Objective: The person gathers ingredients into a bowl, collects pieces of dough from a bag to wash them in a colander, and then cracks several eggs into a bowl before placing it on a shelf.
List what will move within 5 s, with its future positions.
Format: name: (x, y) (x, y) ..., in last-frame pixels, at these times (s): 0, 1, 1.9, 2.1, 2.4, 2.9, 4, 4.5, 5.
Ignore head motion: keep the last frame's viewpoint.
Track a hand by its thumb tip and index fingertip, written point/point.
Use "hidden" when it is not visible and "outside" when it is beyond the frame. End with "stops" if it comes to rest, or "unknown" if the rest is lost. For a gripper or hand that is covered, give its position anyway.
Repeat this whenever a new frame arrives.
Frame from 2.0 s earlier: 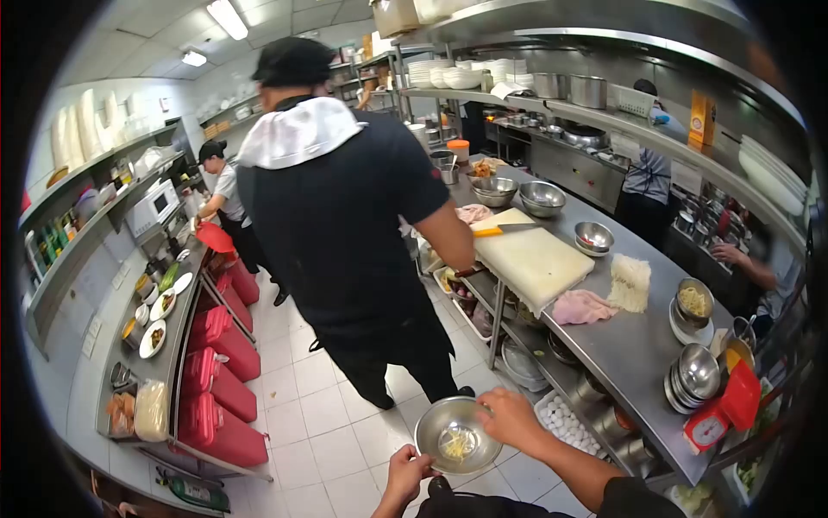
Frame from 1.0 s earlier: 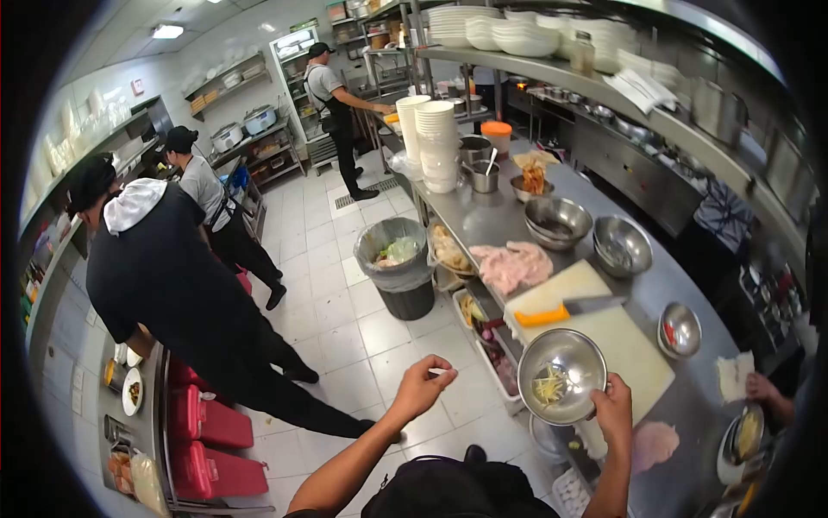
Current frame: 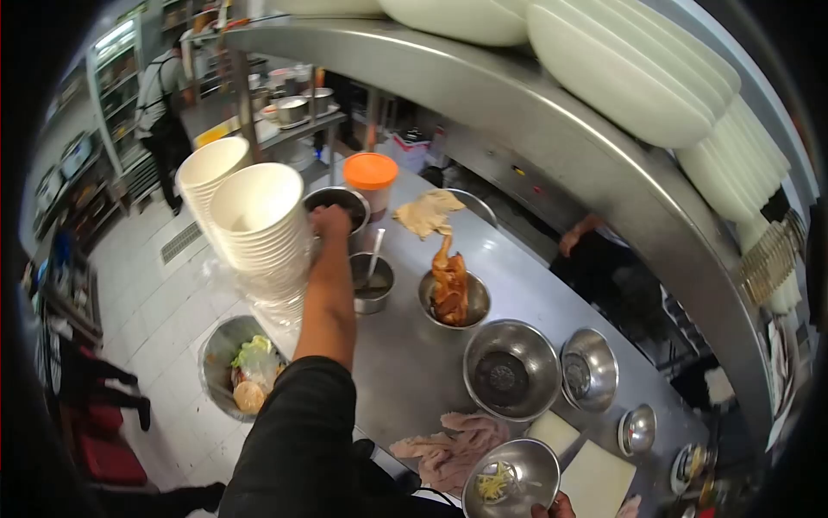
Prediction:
steel bowl with ginger strips: (511, 480) (486, 427) (547, 476) (565, 476) (571, 481) outside (588, 502) (650, 477) (652, 444)
handful of dark mushrooms: hidden hidden (534, 476) (556, 470) (561, 473) outside (576, 500) (637, 484) hidden
white serving dish: (647, 45) (647, 45) (647, 45) (659, 61) (642, 31) (681, 140) hidden hidden hidden
left hand: (342, 213)/(335, 214) (360, 173)/(359, 173) unknown
right hand: (538, 506)/(542, 492) (519, 454)/(528, 436) (568, 506)/(571, 495) (588, 504)/(595, 490) (594, 507)/(601, 493) outside outside/(593, 517) (644, 498)/(639, 499) (638, 459)/(644, 462)

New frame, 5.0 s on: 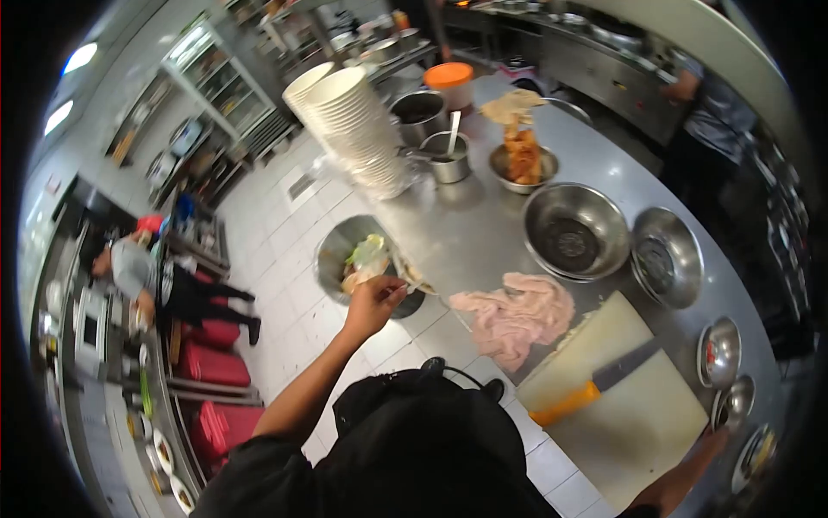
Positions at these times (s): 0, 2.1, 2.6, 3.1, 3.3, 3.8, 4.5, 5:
small steel bowl for dough pieces: hidden hidden hidden hidden hidden (302, 378) (259, 300) (327, 277)

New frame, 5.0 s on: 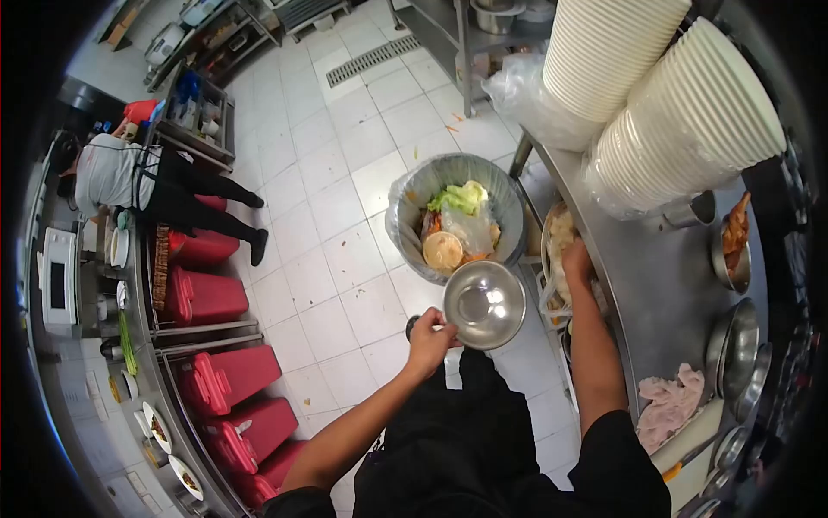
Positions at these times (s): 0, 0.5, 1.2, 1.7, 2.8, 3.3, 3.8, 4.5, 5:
small steel bowl for dough pieces: (484, 304) (524, 298) (525, 307) (521, 304) (526, 299) (518, 301) (520, 300) (520, 303) (518, 295)
left hand: (455, 326)/(449, 325) (496, 315)/(490, 315) (498, 321)/(494, 320) (493, 320)/(489, 318) (500, 312)/(497, 311) (494, 317)/(486, 317) (495, 315)/(489, 314) (493, 316)/(483, 316) (497, 308)/(486, 310)
right hand: (568, 243)/(575, 236) (565, 290)/(567, 288) (578, 276)/(583, 273) (561, 254)/(572, 241) (561, 275)/(569, 263) (565, 212)/(566, 195) (587, 247)/(593, 239) (555, 237)/(566, 227) (535, 285)/(546, 269)

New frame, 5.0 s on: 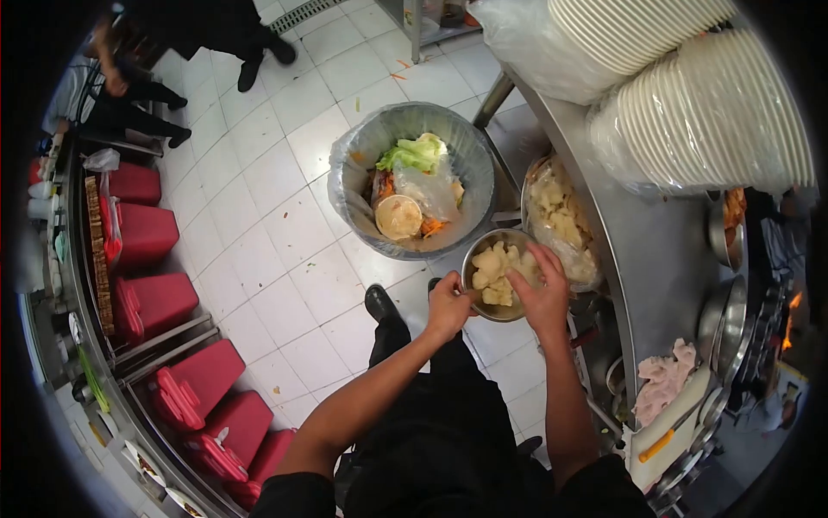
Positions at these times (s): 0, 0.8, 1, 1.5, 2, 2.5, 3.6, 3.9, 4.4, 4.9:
small steel bowl for dough pieces: (502, 275) (498, 274) (502, 271) (494, 274) (494, 274) (491, 284) (683, 396) (776, 287) (743, 212) (746, 209)
pale dough pieces: (501, 272) (493, 270) (501, 268) (489, 272) (490, 271) (488, 280) (678, 389) (774, 285) (741, 211) (743, 207)
steel bowl with roast chicken: (728, 227) (728, 227) (728, 227) (728, 227) (728, 227) (728, 227) (728, 227) (728, 227) (728, 227) (731, 200)
left hand: (477, 292)/(465, 295) (470, 293)/(463, 290) (472, 291)/(466, 288) (462, 295)/(456, 293) (462, 294)/(453, 294) (455, 305)/(452, 300) (550, 414)/(547, 392) (353, 297)/(352, 290) (414, 330)/(406, 324) (481, 330)/(462, 317)
right hand: (527, 267)/(539, 247) (586, 244)/(587, 239) (568, 256)/(566, 247) (566, 223)/(570, 214) (571, 239)/(572, 232) (543, 200)/(551, 188) (688, 425)/(695, 410) (772, 330)/(773, 324) (748, 238)/(741, 240) (742, 230)/(739, 228)

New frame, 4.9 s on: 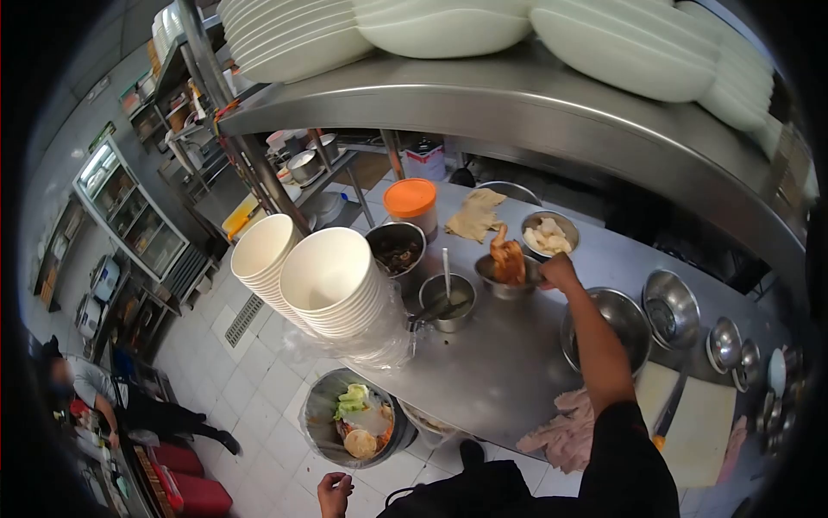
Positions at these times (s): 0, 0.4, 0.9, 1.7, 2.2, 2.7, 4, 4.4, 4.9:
steel bowl with roast chicken: (508, 271) (497, 253) stops
small pink cloth: (735, 444) (735, 444) (735, 444) (735, 444) (731, 447) (780, 391) (740, 310) (749, 381) (729, 429)
bits of vegetable scraps: hidden hidden hidden hidden hidden hidden hidden (750, 397) (728, 453)
left hand: (347, 477)/(346, 476) (347, 481)/(344, 479) (362, 483)/(361, 488) (479, 504)/(475, 501) (466, 517)/outside outside outside outside (706, 486)/(714, 487)
right hand: (542, 269)/(542, 271) (540, 278)/(542, 281) (571, 355)/(568, 349) unknown

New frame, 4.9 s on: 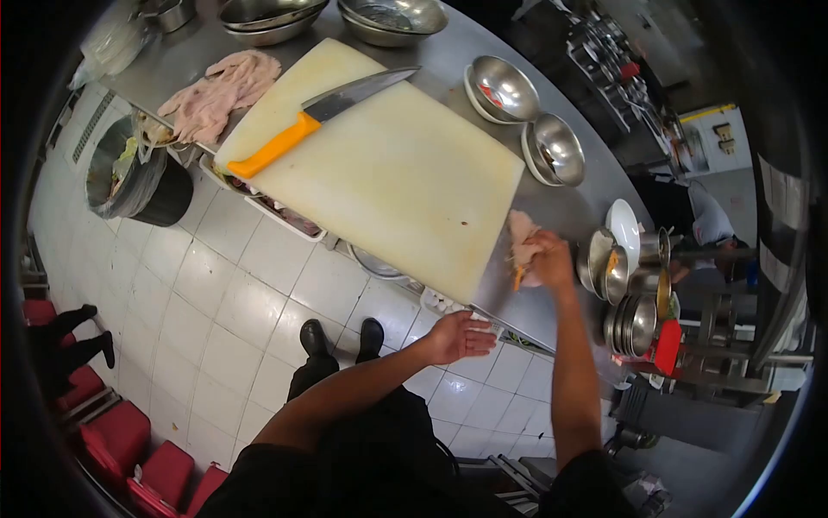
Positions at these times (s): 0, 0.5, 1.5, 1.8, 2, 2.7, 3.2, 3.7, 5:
small pink cloth: (524, 243) (535, 262) (575, 325) (528, 333) (530, 327) (544, 266) (544, 266) (544, 266) hidden
bits of vegetable scraps: (517, 277) (470, 325) (524, 356) (538, 373) (546, 384) (567, 411) (608, 428) (626, 450) hidden
left hand: (471, 315)/(491, 327) (468, 310)/(486, 318) (530, 344)/(539, 355) (536, 342)/(538, 348) (523, 351)/(529, 360) (573, 406)/(573, 411) (612, 426)/(611, 429) (630, 449)/(628, 450) (646, 423)/(646, 422)
right hand: (537, 255)/(527, 245) (568, 259)/(562, 245) (586, 338)/(596, 327) (552, 364)/(561, 348) (579, 351)/(583, 336) (589, 461)/(587, 456) (622, 474)/(621, 471) (559, 488)/(559, 488) (632, 491)/(630, 491)

